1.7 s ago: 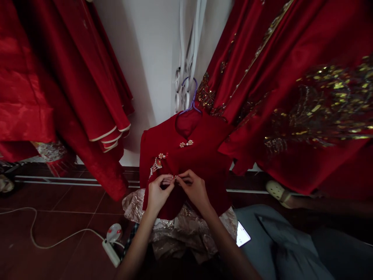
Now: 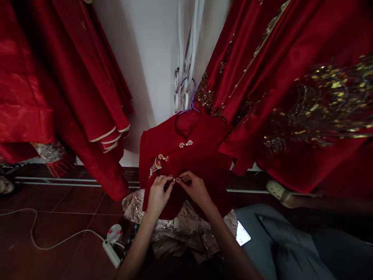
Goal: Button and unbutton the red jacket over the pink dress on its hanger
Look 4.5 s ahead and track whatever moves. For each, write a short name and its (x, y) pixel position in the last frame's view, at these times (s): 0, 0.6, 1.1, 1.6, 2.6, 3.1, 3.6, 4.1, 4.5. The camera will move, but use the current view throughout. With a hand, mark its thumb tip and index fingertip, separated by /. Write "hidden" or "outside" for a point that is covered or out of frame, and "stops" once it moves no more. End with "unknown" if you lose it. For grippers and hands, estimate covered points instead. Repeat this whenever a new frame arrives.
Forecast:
red jacket with flower buttons: (185, 163) (184, 164) (185, 164) (188, 166) (189, 164) (189, 136) (190, 133) (142, 186) (146, 195)
pink brocade dress: (184, 229) (184, 229) (184, 229) (184, 229) (184, 229) (184, 229) (193, 195) stops
left hand: (173, 183)/(174, 179) (175, 180)/(172, 180) (167, 158)/(167, 157) (189, 146)/(189, 144) (185, 144)/(186, 145) (158, 142)/(150, 122) (142, 135)/(145, 129) (143, 160)/(141, 156) (163, 131)/(162, 135)
right hand: (179, 181)/(179, 178) (178, 180)/(178, 179) (184, 189)/(183, 187) (198, 202)/(196, 198) (191, 186)/(190, 182) (191, 130)/(208, 128) (217, 132)/(223, 136) (227, 128)/(225, 130) (227, 129)/(225, 129)

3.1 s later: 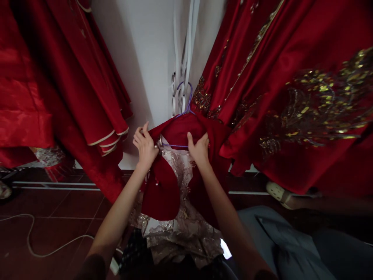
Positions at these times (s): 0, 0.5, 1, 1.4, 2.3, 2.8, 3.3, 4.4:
red jacket with flower buttons: (185, 138) (186, 136) (140, 189) (144, 198) stops
pink brocade dress: (184, 219) (191, 196) (190, 196) (190, 196) (192, 202) stops
left hand: (156, 145)/(148, 125) (140, 138)/(143, 132) (141, 162)/(140, 159) (161, 133)/(160, 138) (191, 158)/(188, 158) (185, 164)/(181, 164) (181, 164)/(177, 164) (182, 160)/(176, 162)
right hand: (188, 132)/(205, 130) (214, 134)/(220, 138) (223, 130)/(221, 133) (223, 131)/(222, 131) (220, 151)/(217, 149) (248, 146)/(247, 145) (258, 146)/(257, 144) (258, 153)/(257, 149)

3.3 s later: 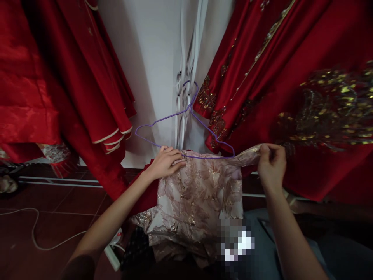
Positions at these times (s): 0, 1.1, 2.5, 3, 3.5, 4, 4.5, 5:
purple wire hanger: (188, 121) (188, 121) (195, 122) (199, 119) stops
left hand: (185, 165)/(181, 165) (186, 161)/(180, 162) (198, 165)/(193, 166) (156, 144)/(156, 147) (145, 147)/(147, 147) (150, 133)/(152, 133) (147, 145)/(147, 145) unknown
right hand: (265, 148)/(264, 146) (265, 156)/(264, 152) (236, 133)/(233, 131) (235, 125)/(234, 124) (236, 124)/(234, 122) (233, 127)/(232, 125) (232, 126)/(231, 125) (230, 127)/(230, 128)

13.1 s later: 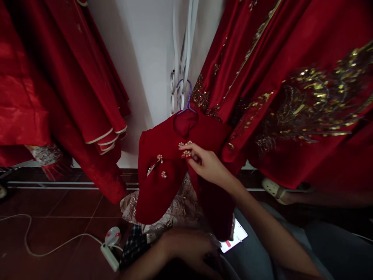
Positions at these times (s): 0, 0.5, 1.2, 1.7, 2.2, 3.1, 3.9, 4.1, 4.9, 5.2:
right hand: (189, 159)/(181, 150) (173, 167)/(167, 164) (168, 163)/(166, 162) (172, 163)/(171, 160) (181, 187)/(183, 184) (171, 180)/(174, 180) (173, 181)/(172, 181) (172, 182)/(172, 176) (174, 183)/(173, 181) (172, 184)/(173, 182)

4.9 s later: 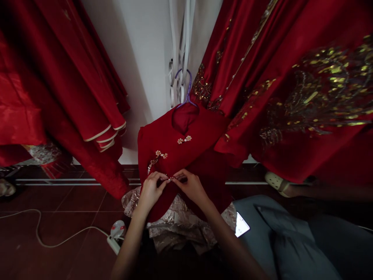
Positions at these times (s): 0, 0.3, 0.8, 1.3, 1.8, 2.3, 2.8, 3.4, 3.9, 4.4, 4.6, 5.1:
red jacket with flower buttons: (184, 159) (184, 159) (184, 160) (184, 160) (186, 162) (186, 161) (184, 161) (184, 131) (186, 127) (187, 127) (187, 130) (140, 180)
pink brocade dress: (181, 222) (181, 222) (181, 222) (181, 222) (181, 222) (181, 222) (181, 222) (181, 222) (181, 222) (190, 194) stops
left hand: (168, 181)/(168, 180) (169, 181)/(169, 180) (165, 156)/(166, 155) (165, 157)/(164, 156) (187, 144)/(188, 138) (189, 142)/(190, 143) (189, 142)/(187, 140) (155, 131)/(154, 116) (148, 126)/(151, 116) (140, 132)/(140, 124) (143, 130)/(143, 131) (150, 130)/(153, 125)
right hand: (175, 180)/(174, 177) (173, 181)/(174, 178) (178, 188)/(178, 184) (176, 189)/(176, 184) (193, 199)/(191, 193) (194, 184)/(192, 182) (183, 126)/(183, 123) (193, 125)/(209, 121) (220, 117)/(218, 122) (217, 126)/(224, 131) (226, 123)/(223, 131) (222, 122)/(220, 123)

